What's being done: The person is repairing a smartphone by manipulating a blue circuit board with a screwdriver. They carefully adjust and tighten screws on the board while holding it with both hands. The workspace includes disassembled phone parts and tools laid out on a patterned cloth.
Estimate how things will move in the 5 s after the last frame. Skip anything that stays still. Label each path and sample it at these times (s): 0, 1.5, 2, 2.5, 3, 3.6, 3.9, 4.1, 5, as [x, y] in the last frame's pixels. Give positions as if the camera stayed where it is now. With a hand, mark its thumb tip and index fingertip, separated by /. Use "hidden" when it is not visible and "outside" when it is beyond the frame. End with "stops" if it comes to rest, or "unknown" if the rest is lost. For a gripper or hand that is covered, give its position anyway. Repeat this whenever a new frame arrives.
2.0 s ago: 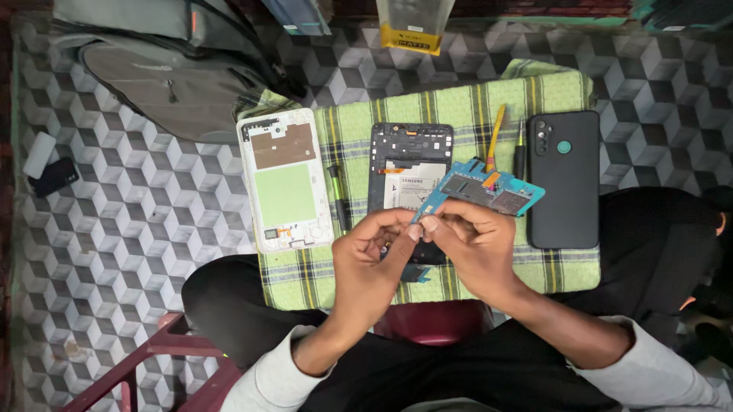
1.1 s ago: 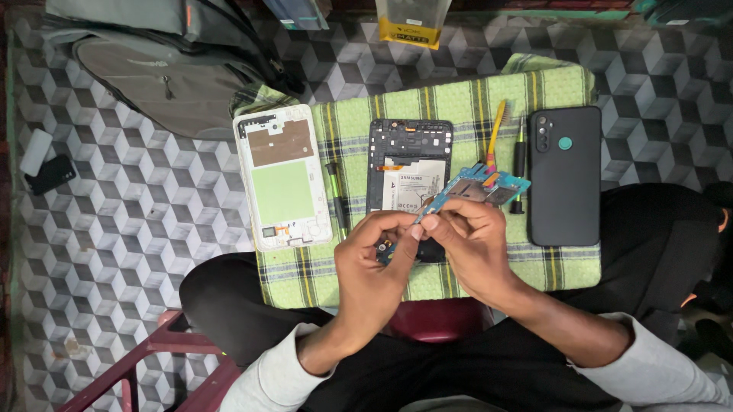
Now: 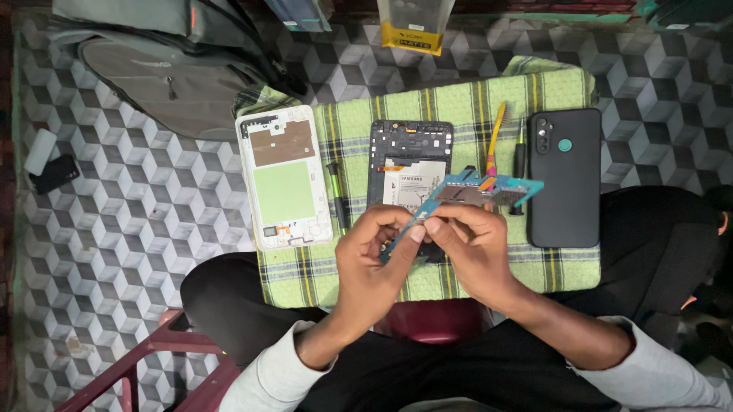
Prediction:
blue circuit board: [458, 193] [431, 200] [391, 209] [376, 218] [404, 249] [400, 260] [396, 227] [400, 228] [418, 246]
left hand: [418, 232]/[414, 221] [402, 209]/[408, 181] [371, 205]/[379, 185] [357, 221]/[356, 204] [377, 264]/[376, 243] [376, 272]/[377, 246] [370, 214]/[380, 189] [378, 210]/[396, 194] [397, 236]/[384, 200]
right hand: [432, 226]/[424, 215] [411, 229]/[401, 242] [417, 241]/[409, 236] [451, 218]/[455, 200] [461, 222]/[462, 209] [459, 228]/[464, 211] [462, 252]/[454, 187] [458, 280]/[454, 196] [441, 268]/[447, 209]

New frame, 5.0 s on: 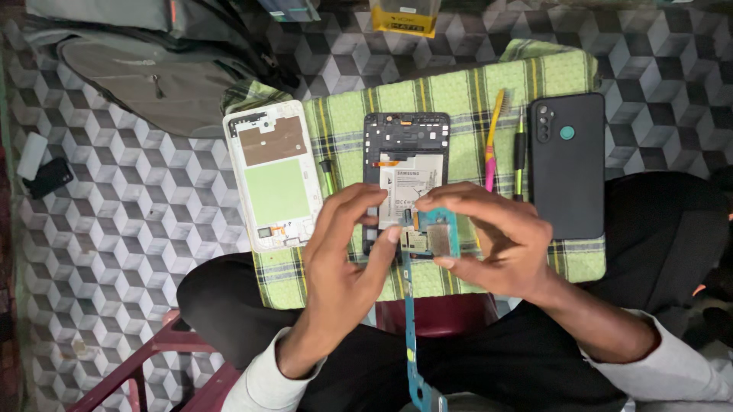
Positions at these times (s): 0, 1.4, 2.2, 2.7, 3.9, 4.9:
blue circuit board: [415, 240] [413, 259] [415, 290] [415, 292] [496, 287] [434, 298]
left hand: [392, 231]/[378, 194] [417, 252]/[415, 230] [418, 290]/[421, 259] [416, 284]/[416, 255] [403, 256]/[391, 229] [401, 279]/[404, 221]
right hand: [439, 262]/[443, 202] [425, 266]/[422, 225] [443, 278]/[424, 219] [436, 273]/[417, 220] [488, 219]/[426, 203] [438, 249]/[415, 217]

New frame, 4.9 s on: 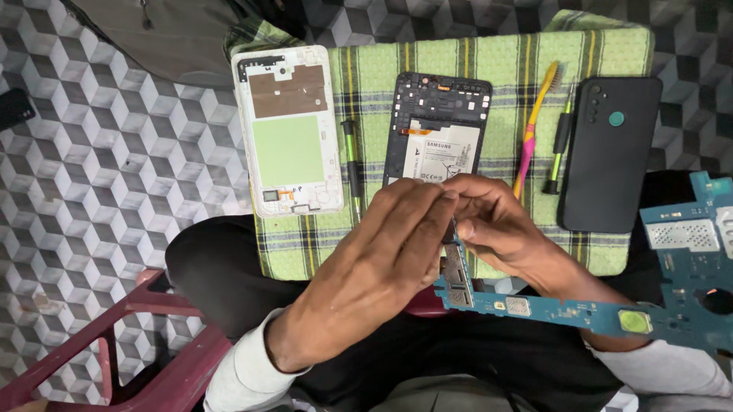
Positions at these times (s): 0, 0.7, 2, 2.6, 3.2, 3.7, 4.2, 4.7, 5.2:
blue circuit board: [457, 278] [451, 274] [441, 274] [419, 268] [408, 281] [410, 308] [412, 309] [488, 216] [515, 216]
left hand: [425, 255]/[440, 193] [432, 239]/[443, 188] [431, 228]/[441, 178] [430, 238]/[439, 194] [434, 238]/[441, 197] [433, 238]/[444, 201] [436, 234]/[449, 202] [332, 168]/[342, 161] [367, 154]/[358, 113]
right hand: [461, 227]/[437, 191] [454, 218]/[433, 190] [435, 225]/[422, 186] [436, 225]/[428, 176] [443, 219]/[436, 180] [447, 218]/[447, 175] [448, 220]/[448, 176] [540, 179]/[546, 134] [578, 176]/[582, 133]

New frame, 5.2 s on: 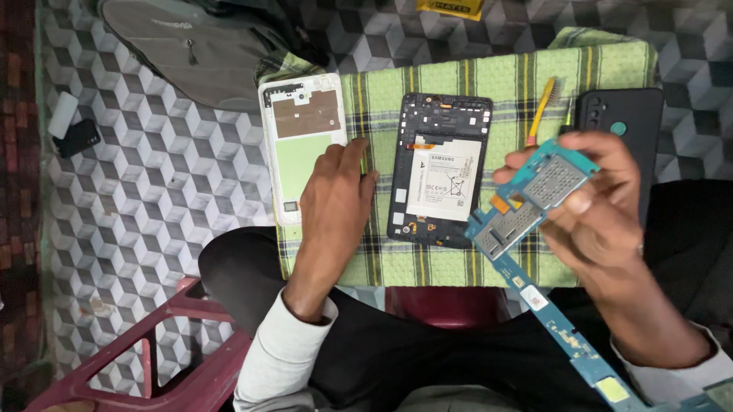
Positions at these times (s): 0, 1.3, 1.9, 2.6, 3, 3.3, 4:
blue circuit board: [506, 230] [462, 243] [463, 238] [456, 231] [458, 230] [466, 228] [471, 228]
black and green screwdriver: hidden [429, 269] [430, 279] [454, 268] [452, 267] [462, 271] [444, 264]
left hand: [372, 175]/[363, 139] [437, 288]/[432, 260] [433, 301]/[433, 270] [456, 294]/[457, 279] [448, 293]/[457, 279] [470, 292]/[470, 282] [447, 282]/[451, 261]
right hand: [564, 191]/[563, 151] [515, 201]/[498, 166] [516, 202]/[499, 166] [517, 194]/[507, 157] [523, 196]/[518, 159] [529, 197]/[526, 156] [522, 192]/[505, 142]

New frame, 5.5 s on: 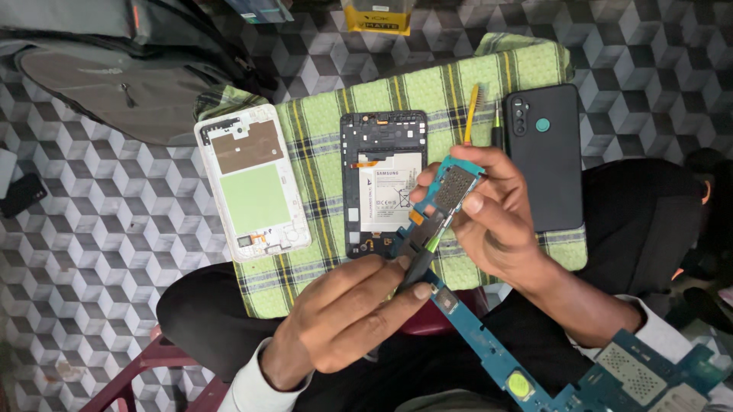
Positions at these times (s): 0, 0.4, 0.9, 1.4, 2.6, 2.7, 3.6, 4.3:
left hand: [415, 292]/[417, 282] [418, 296]/[418, 279] [419, 295]/[418, 280] [411, 296]/[413, 276] [411, 299]/[415, 281] [408, 294]/[414, 281] [398, 297]/[410, 285] [416, 311]/[413, 288]

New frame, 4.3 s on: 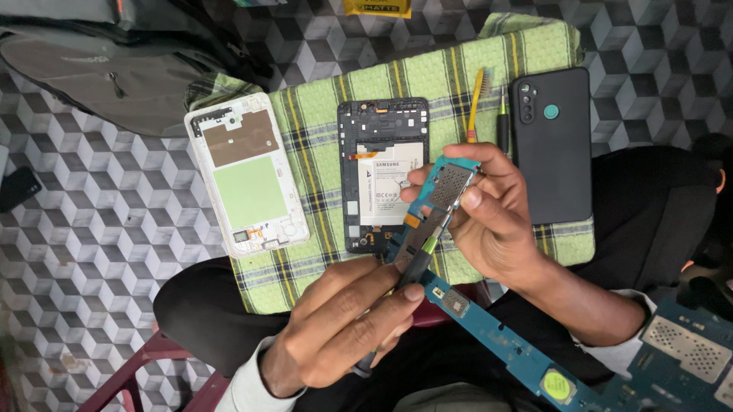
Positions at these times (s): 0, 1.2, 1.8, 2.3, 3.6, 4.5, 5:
blue circuit board: [417, 240] [430, 235] [425, 239] [430, 260] [427, 253] [424, 246] [413, 281]
black and green screwdriver: [410, 275] [432, 281] [424, 278] [380, 291] [367, 273] [317, 288] [341, 232]
left hand: [416, 305]/[413, 282] [437, 303]/[442, 286] [442, 305]/[431, 286] [377, 315]/[373, 279] [364, 279]/[363, 256] [296, 308]/[320, 275] [383, 234]/[383, 207]
right hand: [468, 190]/[449, 152] [477, 190]/[460, 143] [472, 194]/[455, 147] [468, 205]/[435, 162] [443, 195]/[402, 165] [444, 183]/[410, 163] [414, 216]/[397, 194]

